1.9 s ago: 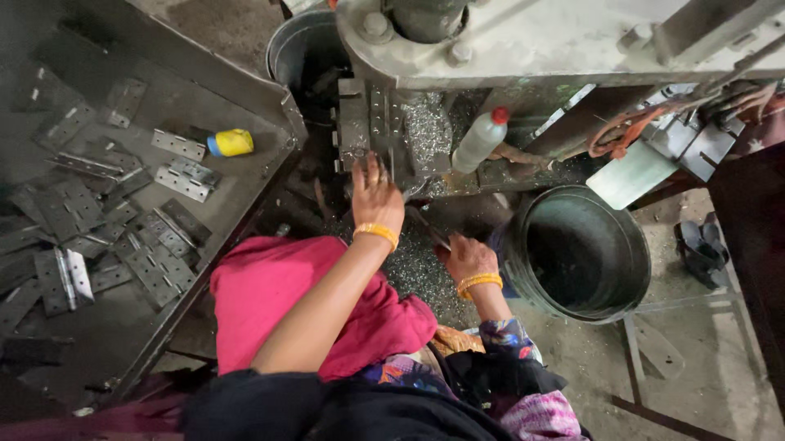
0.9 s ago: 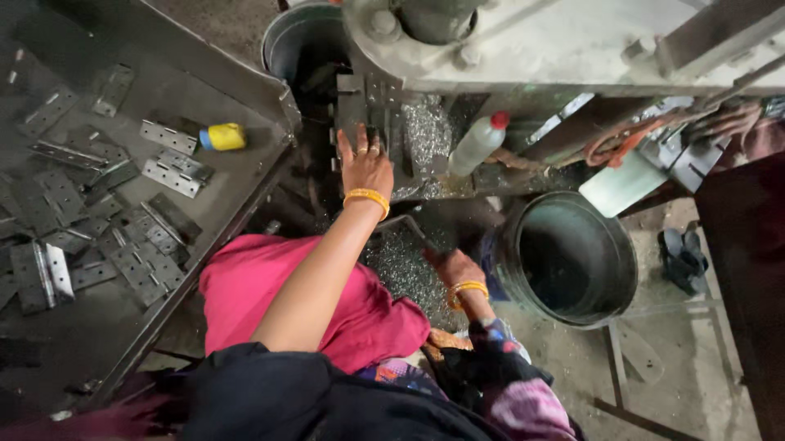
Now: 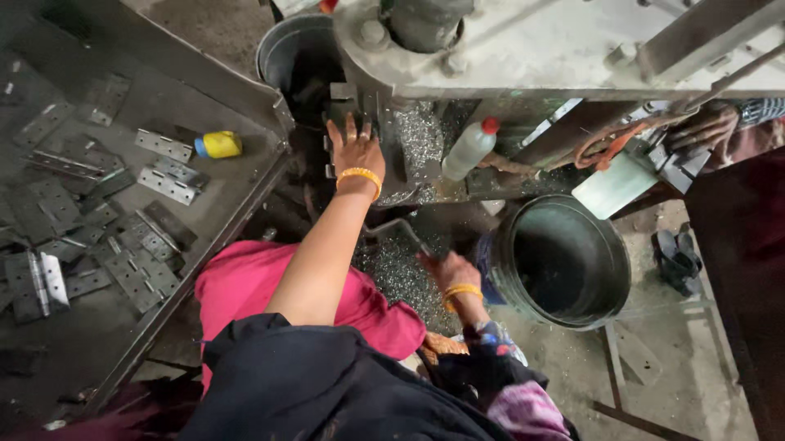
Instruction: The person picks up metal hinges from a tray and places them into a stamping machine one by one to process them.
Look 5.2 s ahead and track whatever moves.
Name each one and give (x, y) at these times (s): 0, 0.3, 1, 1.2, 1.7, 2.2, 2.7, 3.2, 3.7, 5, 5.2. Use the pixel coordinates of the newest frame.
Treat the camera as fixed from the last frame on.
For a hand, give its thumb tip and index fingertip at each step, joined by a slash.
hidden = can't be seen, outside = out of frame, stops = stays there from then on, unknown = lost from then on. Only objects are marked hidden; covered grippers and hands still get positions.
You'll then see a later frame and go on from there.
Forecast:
bent metal lever handle: (417, 243) (412, 220) (413, 216) (416, 229) (419, 233) (416, 237) (421, 237) (413, 230) (424, 239) (409, 225) (413, 224)
steel hinge: (375, 124) (385, 181) (380, 163) (378, 147) (376, 138) (370, 129) (376, 117) (368, 103) (368, 111) stops
steel hinge: (139, 274) (139, 274) (139, 274) (139, 274) (139, 274) (139, 274) (139, 274) (139, 274) (123, 256) (372, 159) (371, 157)
left hand: (372, 148)/(372, 134) (365, 196)/(368, 183) (378, 182)/(373, 169) (382, 163)/(373, 157) (374, 164)/(368, 146) (374, 161)/(374, 144) (369, 158)/(368, 140) (373, 134)/(366, 120) (163, 224)/(135, 211) (373, 171)/(370, 169) (372, 168)/(367, 160)
right hand: (419, 255)/(436, 262) (413, 231)/(441, 236) (422, 227)/(446, 229) (424, 247)/(445, 250) (425, 244)/(442, 253) (421, 256)/(441, 266) (420, 250)/(440, 259) (424, 262)/(444, 271) (422, 249)/(442, 246) (422, 237)/(438, 238) (420, 237)/(437, 237)

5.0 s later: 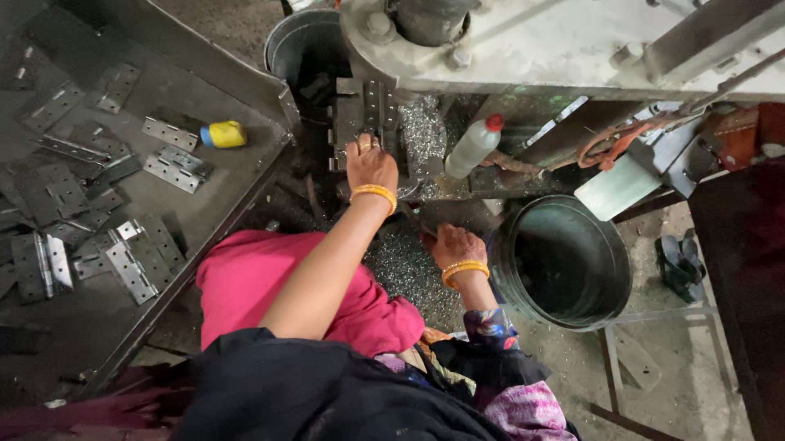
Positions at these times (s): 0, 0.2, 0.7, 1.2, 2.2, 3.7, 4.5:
steel hinge: (383, 152) (382, 149) (380, 146) (384, 158) (384, 157) (377, 123) (392, 192)
left hand: (383, 164)/(380, 163) (382, 161)/(377, 154) (381, 163)/(378, 154) (389, 189)/(395, 158) (395, 189)/(399, 167) (378, 151)/(377, 142) (376, 199)/(380, 187)
right hand: (428, 235)/(444, 237) (426, 235)/(443, 236) (431, 233)/(445, 233) (423, 223)/(447, 220) (426, 229)/(444, 231) (421, 251)/(433, 256) (426, 240)/(445, 237)

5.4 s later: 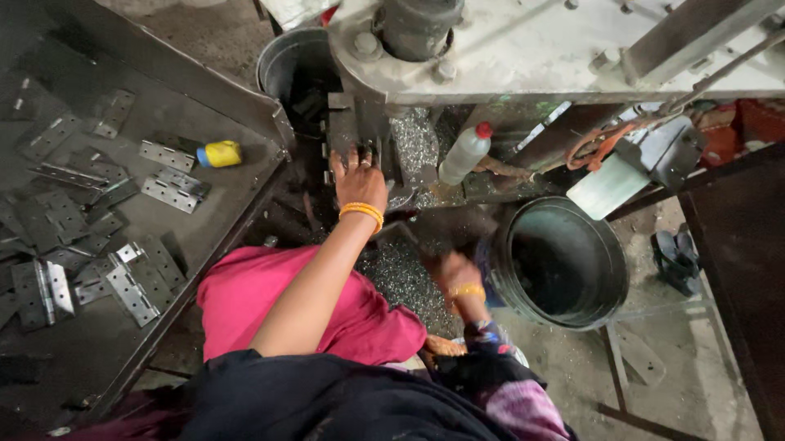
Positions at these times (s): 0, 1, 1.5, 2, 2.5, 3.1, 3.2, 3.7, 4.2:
steel hinge: (380, 159) (378, 151) (373, 130) (373, 120) stops
steel hinge: (173, 190) (173, 190) (173, 190) (173, 190) (189, 189) (204, 208) (205, 208) (383, 167) (382, 156)
left hand: (380, 176)/(373, 161) (377, 169)/(372, 153) (372, 166)/(372, 152) (372, 156)/(370, 141) (184, 207)/(182, 182) (196, 207)/(192, 197) (202, 206)/(197, 194) (403, 205)/(393, 177) (382, 169)/(382, 147)
right hand: (429, 261)/(442, 259) (423, 258)/(444, 269) (424, 262)/(443, 271) (424, 266)/(444, 278) (433, 241)/(455, 239) (431, 240)/(452, 239) (435, 238)/(455, 236) (430, 241)/(448, 236) (429, 257)/(448, 263)

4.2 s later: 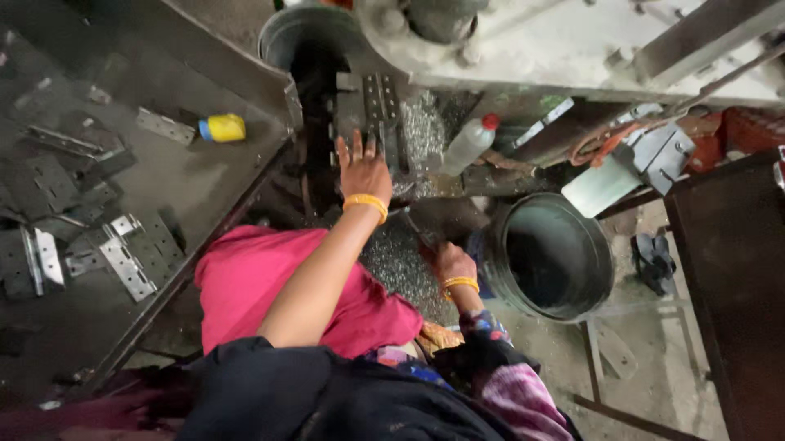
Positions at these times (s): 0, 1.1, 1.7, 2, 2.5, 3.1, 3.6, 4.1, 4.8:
steel hinge: (383, 145) (381, 123) (382, 113) (389, 177) (387, 147) (384, 143) (382, 141) (382, 125) (382, 110)
left hand: (381, 158)/(382, 135) (374, 153)/(374, 142) (379, 142)/(378, 130) (376, 201)/(372, 181) (391, 172)/(388, 168) (384, 162)/(378, 144) (381, 161)/(378, 147) (378, 152)/(374, 144) (380, 144)/(376, 134)
right hand: (422, 250)/(440, 257) (417, 255)/(437, 261) (414, 259)/(433, 268) (419, 232)/(439, 237) (422, 232)/(438, 240) (425, 242)/(442, 253) (423, 248)/(439, 251) (428, 250)/(443, 255) (418, 261)/(436, 270)

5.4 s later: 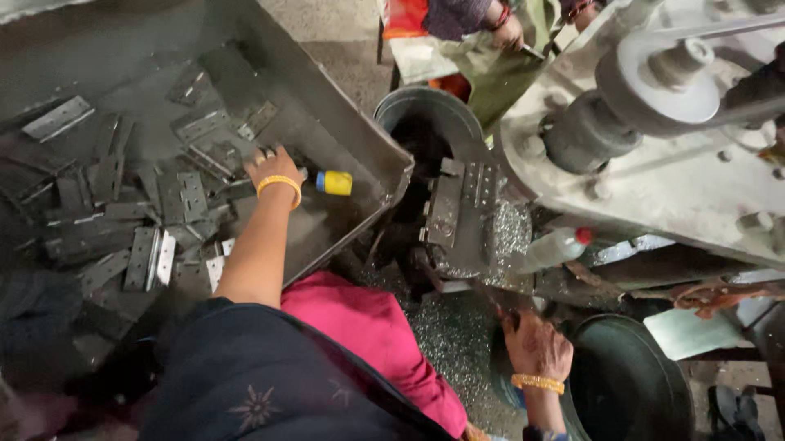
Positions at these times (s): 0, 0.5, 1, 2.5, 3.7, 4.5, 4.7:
bent metal lever handle: (494, 305) (494, 295) (495, 288) (475, 307) (482, 291) (473, 306) (477, 307)
steel hinge: (290, 167) (304, 212) (479, 238) (477, 196) (470, 207) (474, 215) (477, 209)
left hand: (303, 172)/(274, 143) (289, 210)/(287, 196) (480, 257)/(483, 247) (461, 223)/(463, 210) (470, 224)/(460, 220) (467, 233)/(467, 220) (467, 225)/(467, 213)
right hand: (505, 317)/(524, 318) (500, 305)/(523, 306) (501, 298)/(520, 303) (472, 326)/(488, 337) (477, 306)/(495, 303) (478, 328)/(493, 336) (481, 324)/(499, 335)

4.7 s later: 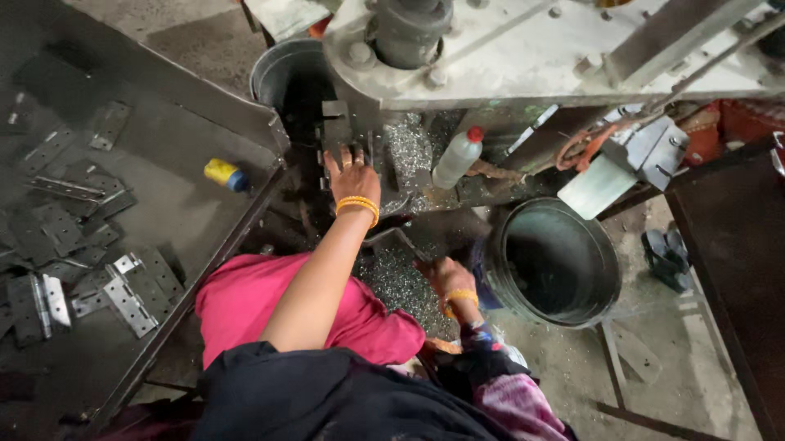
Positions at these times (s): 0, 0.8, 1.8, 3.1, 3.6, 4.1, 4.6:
bent metal lever handle: (411, 247) (412, 239) (416, 245) (427, 242) (429, 250) (423, 239) (416, 240)
steel hinge: (369, 154) (368, 154) (371, 135) stops
steel hinge: (135, 301) (135, 301) (135, 301) (87, 331) (45, 308) (268, 190) (375, 171)
left hand: (368, 174)/(367, 162) (365, 183)/(368, 166) (364, 167)/(366, 144) (148, 294)/(124, 297) (139, 293)/(116, 275) (273, 205)/(281, 188) (377, 190)/(369, 177)
right hand: (418, 261)/(440, 265) (421, 253)/(443, 259) (417, 267)/(436, 275) (427, 252)/(443, 239) (426, 258)/(443, 248) stops

